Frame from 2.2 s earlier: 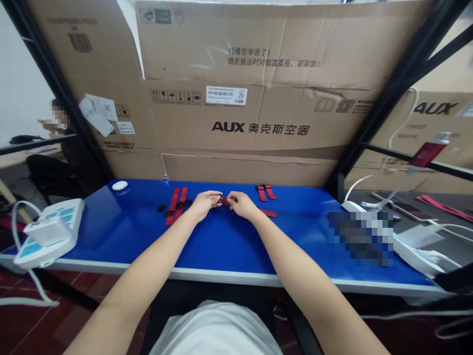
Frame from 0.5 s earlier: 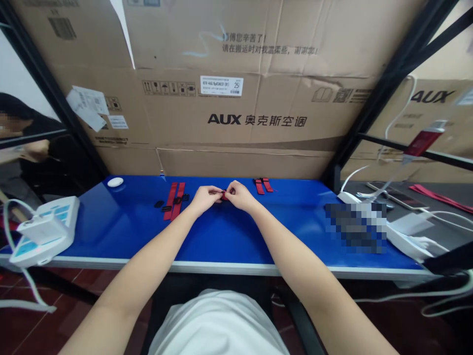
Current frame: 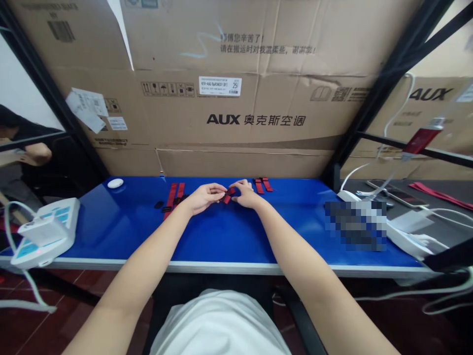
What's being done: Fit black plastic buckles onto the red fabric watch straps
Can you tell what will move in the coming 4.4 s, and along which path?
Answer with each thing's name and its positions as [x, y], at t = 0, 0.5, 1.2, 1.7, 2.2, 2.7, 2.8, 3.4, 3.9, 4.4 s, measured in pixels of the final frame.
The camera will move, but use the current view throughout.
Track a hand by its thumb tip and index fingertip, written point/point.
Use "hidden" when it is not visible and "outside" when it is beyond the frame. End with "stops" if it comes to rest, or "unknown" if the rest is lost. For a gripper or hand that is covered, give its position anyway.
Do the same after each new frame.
red fabric watch strap: [228, 195] [221, 190] [222, 190] [220, 188] [219, 189] [219, 192] [218, 191] [218, 192] [221, 195] [219, 192]
black plastic buckle: [228, 191] [206, 189] [222, 189] [221, 186] [221, 186] [219, 188] [218, 188] [225, 193] [221, 189] [219, 185]
left hand: [225, 195]/[225, 190] [209, 185]/[205, 187] [223, 184]/[222, 184] [222, 182]/[222, 183] [223, 183]/[223, 184] [221, 183]/[221, 186] [219, 182]/[218, 185] [212, 186]/[210, 187] [219, 203]/[222, 199] [219, 203]/[219, 195]
right hand: [233, 198]/[230, 189] [235, 187]/[236, 185] [223, 192]/[227, 198] [221, 190]/[223, 192] [222, 190]/[222, 194] [219, 191]/[223, 190] [215, 194]/[221, 185] [221, 196]/[219, 189] [234, 196]/[232, 190] [219, 204]/[229, 188]

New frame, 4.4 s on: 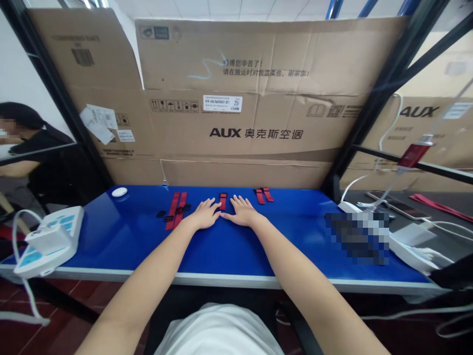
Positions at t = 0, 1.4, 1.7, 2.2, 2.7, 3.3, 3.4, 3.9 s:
red fabric watch strap: [222, 202] [222, 202] [222, 202] [222, 202] [222, 202] [242, 196] [252, 195] [256, 194]
black plastic buckle: [223, 195] [223, 195] [223, 195] [223, 195] [223, 195] [241, 193] [251, 192] [255, 191]
left hand: [221, 212]/[221, 204] [220, 210]/[219, 199] [220, 210]/[217, 200] [220, 210]/[217, 199] [220, 210]/[216, 200] [220, 213]/[217, 203] [222, 213]/[219, 204] [198, 204]/[188, 198]

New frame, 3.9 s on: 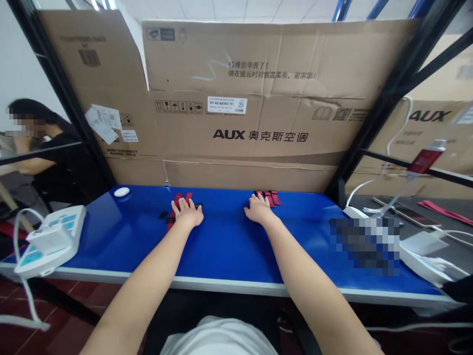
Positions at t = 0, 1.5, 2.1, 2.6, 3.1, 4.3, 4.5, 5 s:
red fabric watch strap: [187, 201] [235, 213] [214, 225] [227, 220] [234, 214] [222, 213] [229, 208] [229, 210]
black plastic buckle: hidden [197, 203] [193, 204] [193, 205] [195, 206] [215, 210] [227, 203] [227, 203]
left hand: [200, 205]/[190, 199] [199, 203]/[203, 201] [199, 208]/[199, 205] [201, 211]/[198, 206] [201, 205]/[200, 202] [214, 211]/[216, 204] [195, 204]/[192, 202] [172, 223]/[172, 217]
right hand: [245, 207]/[249, 198] [262, 211]/[256, 211] [217, 220]/[215, 215] [229, 219]/[223, 215] [232, 212]/[231, 209] [219, 210]/[221, 208] [225, 201]/[228, 201] [224, 201]/[227, 202]

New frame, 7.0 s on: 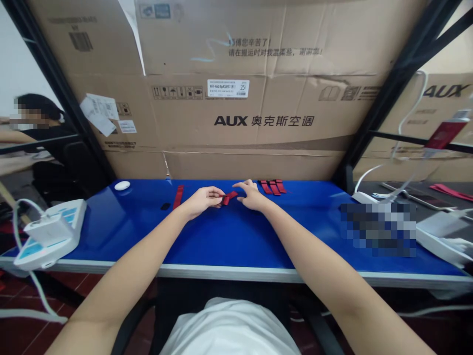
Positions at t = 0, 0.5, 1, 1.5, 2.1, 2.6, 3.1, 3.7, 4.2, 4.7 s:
red fabric watch strap: [228, 197] [222, 195] [220, 193] [222, 194] [221, 193] [222, 193] [223, 196] [224, 195] [224, 205] [226, 195]
black plastic buckle: [225, 197] [209, 195] [222, 190] [221, 191] [221, 190] [222, 190] [221, 192] [229, 196] [232, 199] [225, 189]
left hand: [226, 200]/[224, 195] [212, 192]/[206, 192] [222, 187]/[219, 186] [224, 188]/[223, 191] [223, 188]/[222, 190] [225, 189]/[223, 191] [225, 189]/[223, 194] [221, 190]/[219, 187] [220, 200]/[220, 201] [228, 209]/[231, 200]
right hand: [238, 198]/[233, 188] [238, 195]/[239, 192] [221, 196]/[224, 201] [222, 192]/[224, 198] [222, 193]/[222, 197] [222, 194]/[223, 198] [221, 192]/[225, 198] [219, 200]/[220, 193] [236, 202]/[233, 188] [233, 200]/[234, 192]

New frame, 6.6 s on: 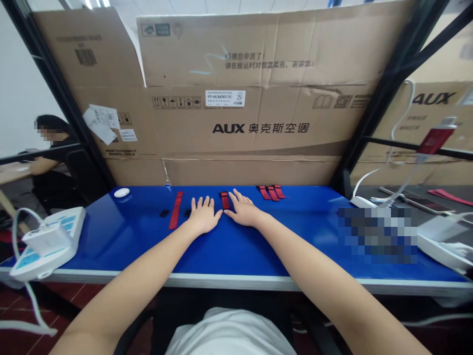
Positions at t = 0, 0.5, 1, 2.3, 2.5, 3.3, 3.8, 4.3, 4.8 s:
red fabric watch strap: [225, 200] [254, 192] [261, 191] stops
red fabric watch strap: [176, 210] [193, 202] [222, 212] [244, 213] [243, 213] [230, 205] [226, 202] [237, 200] [228, 210]
black plastic buckle: [224, 194] [254, 189] [258, 188] stops
black plastic buckle: [188, 213] [188, 213] [188, 213] [188, 213] [201, 207] [220, 197] [220, 201] [235, 197] hidden
black plastic buckle: [164, 213] [164, 213] [164, 213] [164, 213] [164, 213] [164, 213] [164, 213] [185, 209] [209, 204]
left hand: [221, 210]/[214, 200] [213, 207]/[204, 199] [226, 220]/[232, 202] [193, 204]/[183, 206] [203, 208]/[197, 207] [216, 201]/[214, 201] [223, 206]/[221, 207] unknown
right hand: [225, 211]/[229, 193] [243, 204]/[245, 197] [236, 213]/[237, 208] [228, 212]/[227, 208] [227, 211]/[224, 211] [226, 202]/[227, 204] [223, 195]/[227, 197] [230, 194]/[234, 196] [227, 210]/[226, 211]

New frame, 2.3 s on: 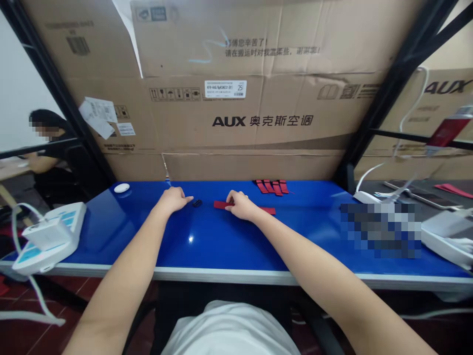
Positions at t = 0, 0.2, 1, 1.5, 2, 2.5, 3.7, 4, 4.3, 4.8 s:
red fabric watch strap: [244, 208] [243, 208] [230, 200] [226, 197] [237, 195] [227, 205] [221, 200] [230, 203] [229, 202] [224, 198]
black plastic buckle: [197, 203] [200, 202] [218, 191] [218, 196] [235, 192] hidden hidden [234, 208] hidden hidden
black plastic buckle: [164, 208] [164, 208] [164, 208] [164, 208] [186, 204] [209, 199] [215, 199] [221, 203] stops
left hand: [193, 199]/[183, 201] [203, 203]/[197, 202] [216, 196]/[214, 196] [223, 201]/[221, 202] unknown
right hand: [228, 207]/[227, 203] [227, 206]/[224, 206] [226, 197]/[227, 199] [223, 190]/[227, 193] [230, 189]/[234, 191] [227, 205]/[226, 206] [221, 198]/[220, 194] [229, 196]/[230, 198] [229, 201]/[231, 204] [225, 201]/[229, 202]

